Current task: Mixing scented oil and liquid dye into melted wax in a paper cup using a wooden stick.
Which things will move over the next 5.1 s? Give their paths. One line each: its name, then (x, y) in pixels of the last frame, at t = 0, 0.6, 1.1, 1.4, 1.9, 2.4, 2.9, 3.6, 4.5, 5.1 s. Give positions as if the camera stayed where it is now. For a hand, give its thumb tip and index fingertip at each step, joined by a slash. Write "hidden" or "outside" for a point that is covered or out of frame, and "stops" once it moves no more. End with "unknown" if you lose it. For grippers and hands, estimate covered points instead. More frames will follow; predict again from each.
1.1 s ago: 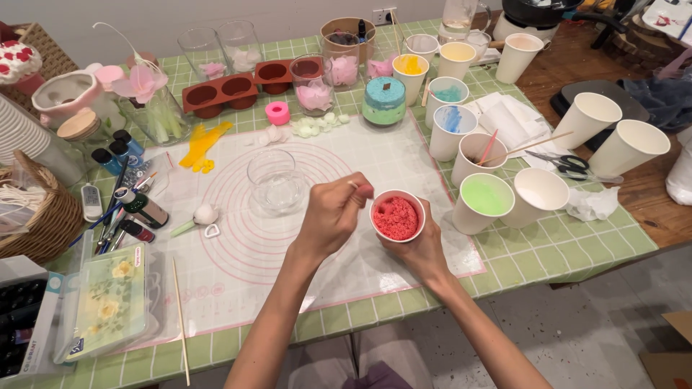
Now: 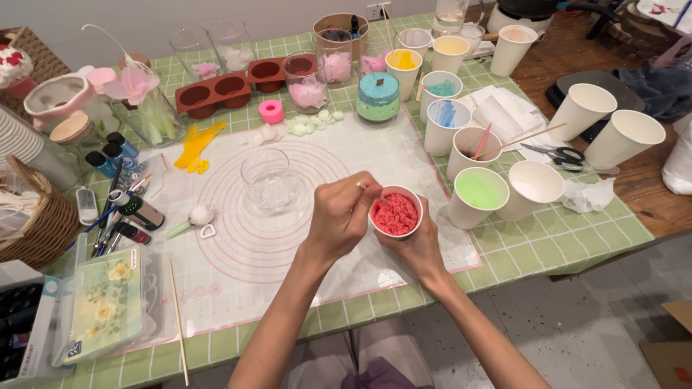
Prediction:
paper cup of red wax: (396, 214) (396, 214) (395, 214) (397, 216) (397, 219) (398, 219) (397, 220) (397, 221) (401, 219) (338, 229)
wooden stirring stick: (374, 194) (383, 177) (381, 178) (384, 183) (390, 199) (387, 189) (386, 191) (385, 192) (396, 196) (318, 204)
left hand: (379, 184)/(374, 196) (387, 155)/(381, 165) (386, 157)/(380, 169) (392, 168)/(382, 176) (397, 182)/(390, 189) (389, 175)/(387, 181) (394, 179)/(386, 186) (393, 179)/(381, 188) (398, 182)/(397, 189) (322, 189)/(321, 198)
right hand: (375, 231)/(400, 194) (375, 233)/(400, 196) (375, 233)/(401, 197) (375, 235)/(400, 197) (375, 235)/(401, 195) (375, 235)/(399, 196) (375, 237)/(398, 198) (375, 237)/(400, 199) (377, 238)/(402, 197) (316, 260)/(325, 215)

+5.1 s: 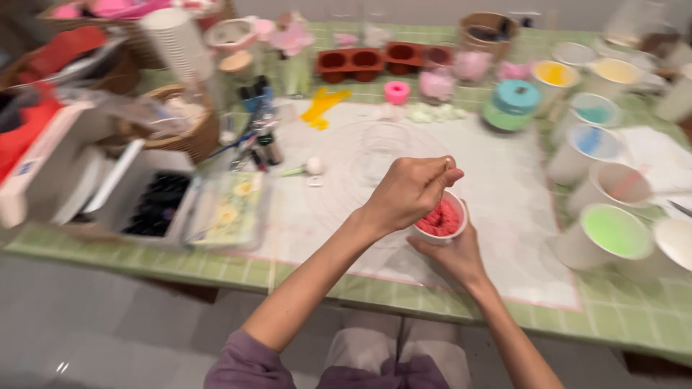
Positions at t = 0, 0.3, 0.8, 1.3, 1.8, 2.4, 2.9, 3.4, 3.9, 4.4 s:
paper cup of red wax: (441, 219) (423, 220) (414, 224) (454, 236) (464, 242) (467, 246) (479, 248) (488, 249) (505, 236) (522, 192)
wooden stirring stick: (444, 186) (406, 181) (393, 204) (421, 202) (428, 199) (435, 220) (490, 217) (491, 192) (492, 171) (493, 154)
left hand: (456, 173)/(448, 182) (412, 168)/(409, 182) (398, 183)/(398, 196) (425, 181)/(415, 199) (433, 177)/(419, 198) (435, 212)/(426, 219) (499, 209)/(492, 214) (532, 221)/(521, 227) (497, 200)/(495, 196) (527, 220)/(512, 149)
right hand: (411, 241)/(432, 202) (406, 243)/(419, 201) (412, 251)/(411, 206) (452, 268)/(448, 216) (460, 272)/(457, 221) (463, 277)/(458, 224) (462, 272)/(476, 221) (464, 265)/(485, 221) (476, 251)/(514, 220) (556, 288)/(557, 279)

